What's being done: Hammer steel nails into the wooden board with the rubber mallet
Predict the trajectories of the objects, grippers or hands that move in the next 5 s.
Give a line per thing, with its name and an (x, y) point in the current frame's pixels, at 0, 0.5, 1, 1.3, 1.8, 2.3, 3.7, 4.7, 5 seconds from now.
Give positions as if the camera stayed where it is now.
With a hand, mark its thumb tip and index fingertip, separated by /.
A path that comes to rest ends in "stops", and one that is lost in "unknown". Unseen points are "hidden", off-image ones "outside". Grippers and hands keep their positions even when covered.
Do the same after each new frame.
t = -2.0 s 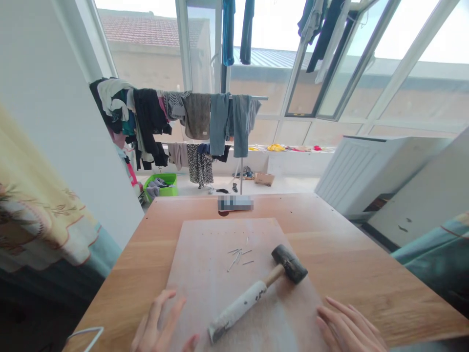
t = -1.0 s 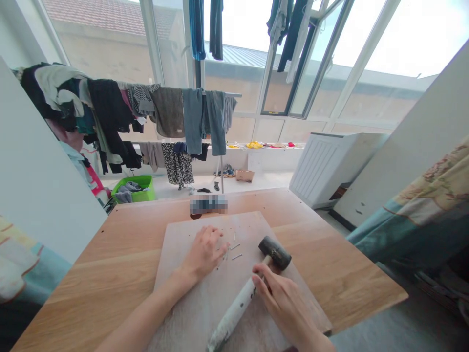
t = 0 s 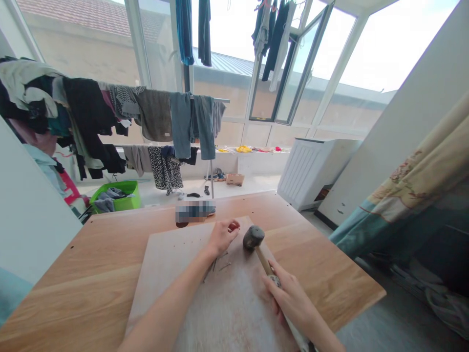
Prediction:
rubber mallet with white handle: (273, 279) (266, 263) (263, 265) (263, 266) (263, 267) (263, 268) (264, 270) (257, 271) (257, 271)
left hand: (238, 231)/(241, 230) (237, 232)/(240, 233) (238, 232)/(240, 225) (238, 232)/(240, 227) (238, 233)/(241, 227) (237, 233)/(242, 228) (229, 231)/(232, 229) stops
right hand: (261, 277)/(258, 269) (258, 238)/(258, 240) (256, 242)/(253, 252) (254, 244)/(252, 254) (254, 245)/(252, 254) (251, 247)/(252, 259) (252, 246)/(254, 255) (243, 249)/(244, 260) (244, 249)/(245, 260)

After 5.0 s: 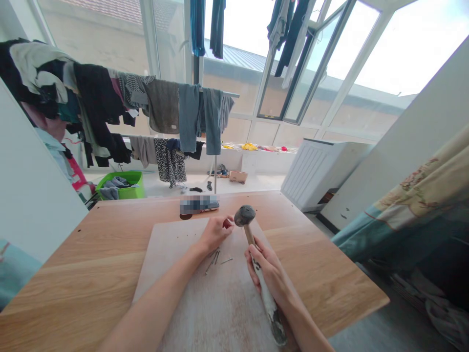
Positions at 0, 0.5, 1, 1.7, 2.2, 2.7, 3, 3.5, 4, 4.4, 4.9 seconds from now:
rubber mallet with white handle: (257, 267) (257, 268) (262, 264) (261, 264) (260, 265) (245, 265) (243, 267) (241, 270) (246, 267) (245, 267) (242, 268)
steel nail: hidden hidden hidden (224, 218) (223, 226) (223, 227) (222, 228) (220, 229) (221, 230) (221, 230) hidden
left hand: (231, 228)/(235, 224) (230, 229)/(235, 223) (233, 244)/(233, 239) (222, 223)/(226, 218) (222, 229)/(225, 228) (222, 231)/(226, 224) (220, 231)/(226, 223) (220, 231)/(226, 224) (205, 249)/(207, 249) (213, 228)/(216, 226) (213, 231)/(215, 229)
right hand: (248, 244)/(248, 255) (246, 246)/(245, 255) (254, 241)/(253, 251) (253, 242)/(253, 254) (251, 243)/(252, 255) (235, 242)/(235, 252) (234, 245)/(234, 255) (232, 248)/(232, 256) (238, 244)/(236, 253) (236, 244)/(236, 253) (233, 245)/(233, 255)

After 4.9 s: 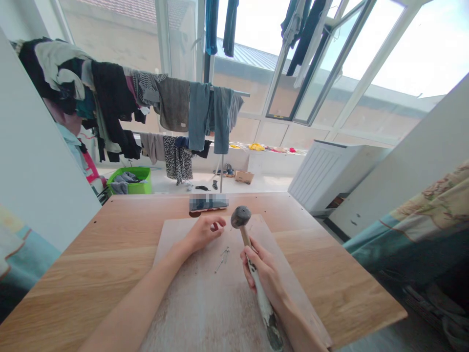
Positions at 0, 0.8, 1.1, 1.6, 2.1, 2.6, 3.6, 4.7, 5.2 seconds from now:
rubber mallet with white handle: (254, 269) (247, 272) (248, 271) (253, 269) (254, 269) (254, 269) (235, 269) (249, 265) (247, 266)
steel nail: hidden hidden hidden hidden hidden (222, 229) (213, 229) hidden (213, 231)
steel nail: hidden hidden hidden hidden hidden (218, 257) (218, 257) hidden (204, 227)
left hand: (222, 230)/(225, 228) (219, 230)/(227, 223) (223, 230)/(224, 223) (221, 251)/(229, 246) (219, 256)/(224, 252) (214, 240)/(220, 238) (212, 231)/(216, 226) (221, 261)/(225, 256) (204, 226)/(204, 226)
right hand: (245, 245)/(244, 255) (237, 251)/(235, 256) (240, 249)/(238, 257) (246, 246)/(243, 252) (246, 247)/(242, 251) (246, 245)/(243, 253) (224, 247)/(224, 253) (243, 240)/(241, 253) (241, 240)/(239, 254)

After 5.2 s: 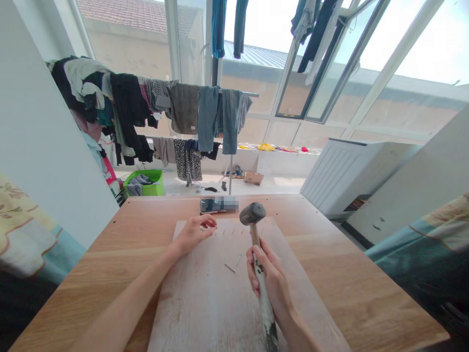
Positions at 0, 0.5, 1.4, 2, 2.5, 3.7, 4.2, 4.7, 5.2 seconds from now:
rubber mallet with white handle: (259, 270) (250, 272) (240, 277) (257, 270) (251, 271) (222, 276) (225, 274) (259, 264) (253, 264)
left hand: (215, 228)/(215, 228) (217, 231)/(218, 232) (217, 232)/(218, 224) (234, 268)/(238, 273) (208, 231)/(209, 231) (205, 233)/(208, 231) (207, 233)/(209, 227) (242, 272)/(243, 273) (230, 263)/(235, 266)
right hand: (253, 243)/(251, 257) (243, 247)/(240, 256) (231, 253)/(227, 255) (252, 242)/(249, 255) (247, 244)/(245, 256) (216, 252)/(212, 248) (220, 250)/(218, 253) (259, 237)/(257, 247) (252, 238)/(248, 248)

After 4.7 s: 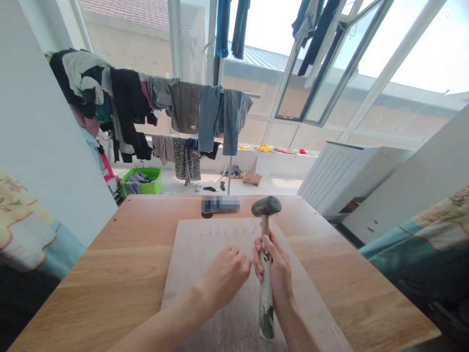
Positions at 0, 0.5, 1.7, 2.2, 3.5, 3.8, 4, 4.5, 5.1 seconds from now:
rubber mallet with white handle: (266, 262) (259, 262) (220, 268) (219, 274) (256, 290) stops
pale wooden board: (237, 285) (237, 285) (237, 285) (237, 285) (296, 275) (326, 271) (312, 272) (241, 286) (236, 284)
steel nail: (263, 231) (263, 231) (263, 231) (263, 231) (263, 231) (263, 231) (263, 231) (263, 231) (252, 231)
left hand: (244, 270)/(244, 271) (232, 262)/(237, 264) (200, 232)/(203, 229) (199, 233)/(203, 229) (256, 332)/(262, 295) (298, 314)/(303, 286) (286, 307)/(287, 286) (177, 292)/(182, 279) (209, 232)/(211, 234)
right hand: (262, 236)/(260, 246) (256, 237)/(252, 247) (212, 246)/(209, 248) (209, 250)/(204, 245) (360, 288)/(349, 276) unknown

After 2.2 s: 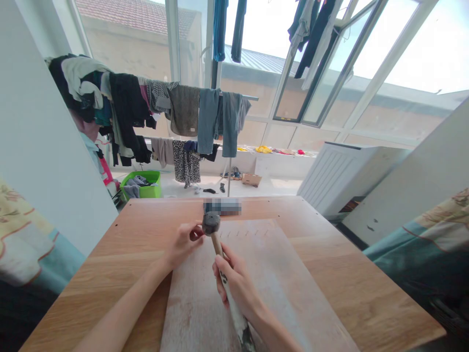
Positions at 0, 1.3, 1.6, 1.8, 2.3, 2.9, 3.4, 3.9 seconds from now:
rubber mallet with white handle: (224, 279) (262, 295) stops
pale wooden board: (245, 287) (302, 279) (334, 274) (317, 275) (247, 291) (241, 289) stops
steel nail: (265, 233) (265, 233) (265, 233) (265, 233) (265, 233) (256, 234) hidden hidden
left hand: (203, 237)/(206, 233) (263, 338)/(268, 299) (305, 319)/(309, 289) (294, 311)/(293, 290) (182, 298)/(186, 285) (213, 236)/(214, 238) (223, 238)/(226, 243) (235, 235)/(234, 241)
right hand: (214, 255)/(208, 250) (365, 290)/(354, 278) unknown

